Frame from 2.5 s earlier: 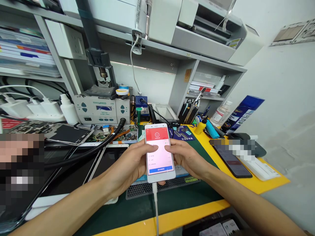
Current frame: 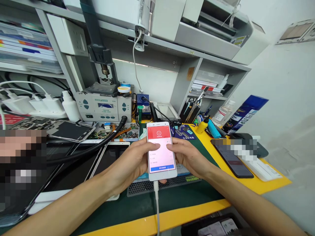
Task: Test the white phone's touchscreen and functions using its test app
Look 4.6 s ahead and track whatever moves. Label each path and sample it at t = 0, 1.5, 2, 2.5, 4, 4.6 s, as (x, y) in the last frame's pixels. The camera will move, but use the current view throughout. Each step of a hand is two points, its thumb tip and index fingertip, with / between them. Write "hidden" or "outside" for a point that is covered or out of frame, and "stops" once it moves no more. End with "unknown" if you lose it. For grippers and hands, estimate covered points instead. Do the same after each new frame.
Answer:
left hand: (161, 144)/(167, 137) (161, 144)/(169, 139) (161, 144)/(168, 138) (161, 144)/(167, 136) (161, 141)/(169, 138) (158, 138)/(171, 136)

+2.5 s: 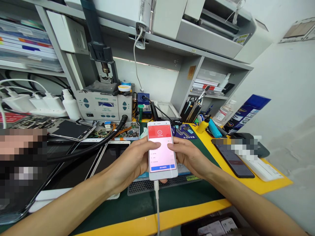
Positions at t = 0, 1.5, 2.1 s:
left hand: (162, 143)/(167, 136) (162, 140)/(170, 137) (159, 137)/(171, 135)

